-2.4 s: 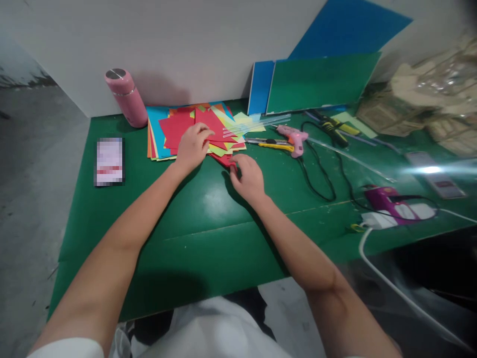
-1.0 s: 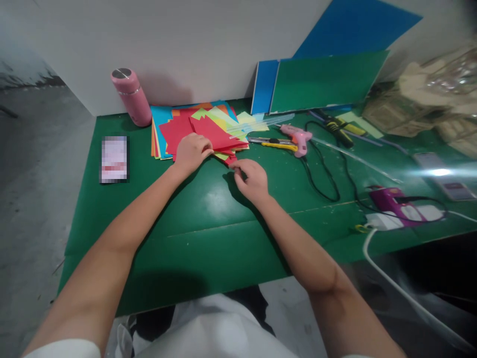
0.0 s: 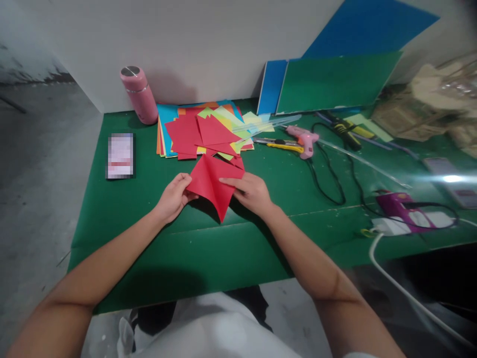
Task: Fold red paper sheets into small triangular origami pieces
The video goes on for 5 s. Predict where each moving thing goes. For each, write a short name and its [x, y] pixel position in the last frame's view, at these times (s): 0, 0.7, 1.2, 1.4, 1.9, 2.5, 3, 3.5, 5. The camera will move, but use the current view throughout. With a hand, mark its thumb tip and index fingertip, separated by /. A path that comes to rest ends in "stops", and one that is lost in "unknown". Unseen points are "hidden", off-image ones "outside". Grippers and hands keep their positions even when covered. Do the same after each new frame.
red square paper sheet: [215, 185] [209, 202] [211, 195] [210, 193] [213, 183] [218, 189] [222, 186] [222, 185] [225, 190]
left hand: [194, 176]/[189, 182] [188, 169]/[192, 162] [197, 182]/[198, 174] [201, 186]/[198, 171] [203, 189]/[204, 177] [211, 193]/[206, 186] [215, 194]/[208, 193] [212, 191]/[201, 189] [215, 198]/[217, 192]
right hand: [231, 185]/[219, 178] [227, 197]/[213, 198] [234, 194]/[212, 188] [231, 199]/[212, 196] [226, 193]/[220, 193] [229, 184]/[231, 167] [218, 191]/[217, 187] [219, 190]/[218, 186] [228, 179]/[227, 176]

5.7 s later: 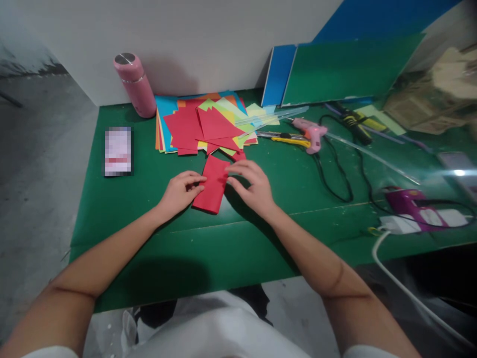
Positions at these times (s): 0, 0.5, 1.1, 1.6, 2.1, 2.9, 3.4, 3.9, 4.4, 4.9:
red square paper sheet: [212, 184] [212, 185] [213, 186] [212, 171] [218, 170] [219, 169] [222, 167] [221, 168] [217, 168] [218, 172]
left hand: [203, 185]/[207, 180] [203, 187]/[208, 183] [203, 187]/[208, 183] [203, 178]/[204, 171] [210, 187]/[210, 172] [212, 190]/[210, 169] [214, 194]/[212, 168] [214, 194]/[213, 170] [211, 194]/[211, 169] [211, 198]/[212, 173]
right hand: [227, 177]/[225, 167] [222, 181]/[219, 183] [217, 198]/[218, 202] [226, 180]/[234, 175] [226, 182]/[240, 176] [223, 187]/[225, 178] [219, 193]/[221, 195] [218, 194]/[222, 196] [219, 193]/[227, 199] [224, 184]/[233, 198]

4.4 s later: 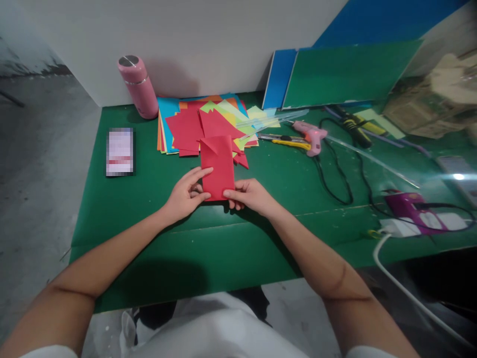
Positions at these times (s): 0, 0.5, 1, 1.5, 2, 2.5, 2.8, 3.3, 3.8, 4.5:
red square paper sheet: [218, 169] [219, 174] [224, 180] [222, 192] [221, 202] [222, 206] [222, 206] [223, 205] [228, 198] [216, 190]
left hand: [212, 195]/[212, 170] [212, 199]/[213, 174] [216, 204]/[220, 182] [212, 216]/[230, 206] [211, 226]/[231, 195] [209, 227]/[233, 199] [209, 227]/[234, 199] [209, 227]/[233, 196] [213, 221]/[225, 181] [208, 211]/[209, 172]
right hand: [220, 194]/[228, 200] [225, 186]/[234, 200] [229, 181]/[237, 195] [232, 178]/[234, 182] [228, 185]/[231, 186] [229, 185]/[232, 183] [228, 185]/[233, 185] [229, 183]/[232, 182] [236, 176]/[237, 175] [220, 189]/[229, 177]

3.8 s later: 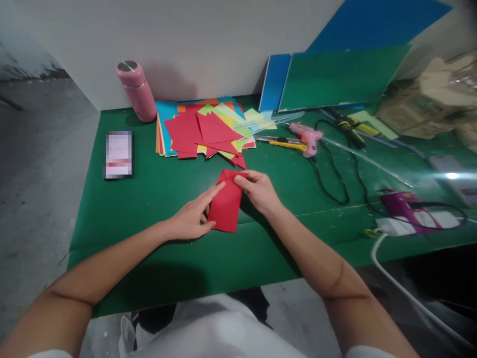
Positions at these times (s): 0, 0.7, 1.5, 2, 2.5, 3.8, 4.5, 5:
red square paper sheet: [227, 200] [215, 192] [213, 194] [214, 195] [213, 196] [208, 192] [212, 193] [212, 191]
left hand: [212, 223]/[223, 183] [207, 213]/[208, 174] [205, 215]/[205, 177] [205, 216]/[206, 177] [205, 216]/[208, 178] [207, 188]/[207, 172] [208, 188]/[199, 184] [207, 186]/[200, 168]
right hand: [234, 178]/[235, 176] [219, 191]/[228, 179] [215, 185]/[226, 179] [220, 173]/[232, 170] [230, 167]/[236, 166] [221, 198]/[216, 196] [220, 187]/[226, 188] [220, 188]/[220, 189]

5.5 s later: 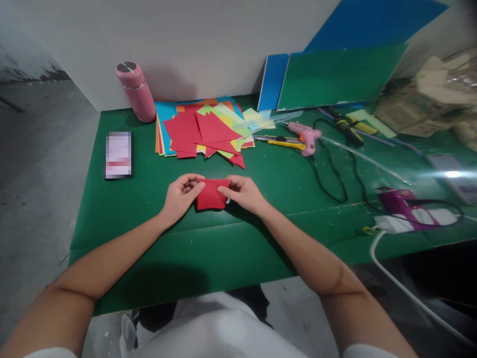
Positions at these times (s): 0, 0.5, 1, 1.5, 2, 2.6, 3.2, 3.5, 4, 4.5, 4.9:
red square paper sheet: [212, 194] [214, 194] [215, 193] [216, 193] [222, 199] [222, 202] [222, 203] [218, 196] [211, 186] [209, 188] [211, 192]
left hand: [206, 183]/[203, 179] [206, 183]/[201, 183] [205, 183]/[203, 181] [206, 183]/[203, 182] [212, 191]/[205, 192] [207, 204]/[220, 195] [211, 200]/[219, 199] [208, 196]/[217, 190] [203, 185]/[204, 179] [194, 175]/[205, 177] [199, 181]/[209, 176]
right hand: [217, 189]/[223, 192] [218, 185]/[225, 190] [220, 184]/[228, 189] [221, 183]/[225, 186] [228, 181]/[230, 185] [220, 185]/[222, 192] [219, 188]/[218, 195] [220, 184]/[215, 188] [215, 205]/[210, 175] [217, 204]/[207, 184] [223, 212]/[207, 182]

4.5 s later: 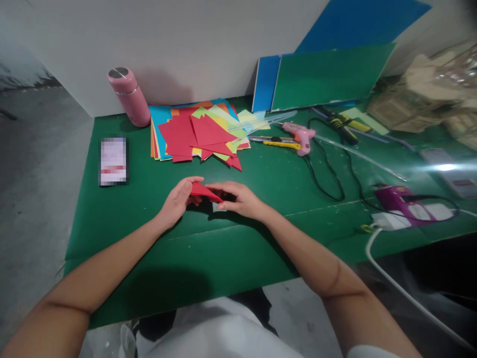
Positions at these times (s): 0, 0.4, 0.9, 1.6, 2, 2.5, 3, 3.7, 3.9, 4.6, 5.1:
red square paper sheet: [206, 192] [208, 196] [212, 186] [226, 199] [218, 190] [219, 195] [218, 201] [220, 202] [214, 204] stops
left hand: [190, 179]/[202, 180] [194, 185]/[205, 179] [202, 195]/[196, 175] [212, 202]/[212, 201] [206, 194]/[202, 189] [208, 196]/[204, 194] [208, 199]/[203, 174] [187, 195]/[192, 207] [199, 201]/[199, 205] [204, 211]/[212, 191] [206, 210]/[208, 188]
right hand: [214, 207]/[203, 187] [220, 216]/[204, 185] [223, 189]/[213, 182] [231, 173]/[229, 182] [229, 178]/[225, 183] [227, 178]/[225, 183] [222, 189]/[231, 194] [226, 178]/[232, 185] [227, 179]/[232, 186] [227, 184]/[221, 185] [218, 197]/[211, 200]

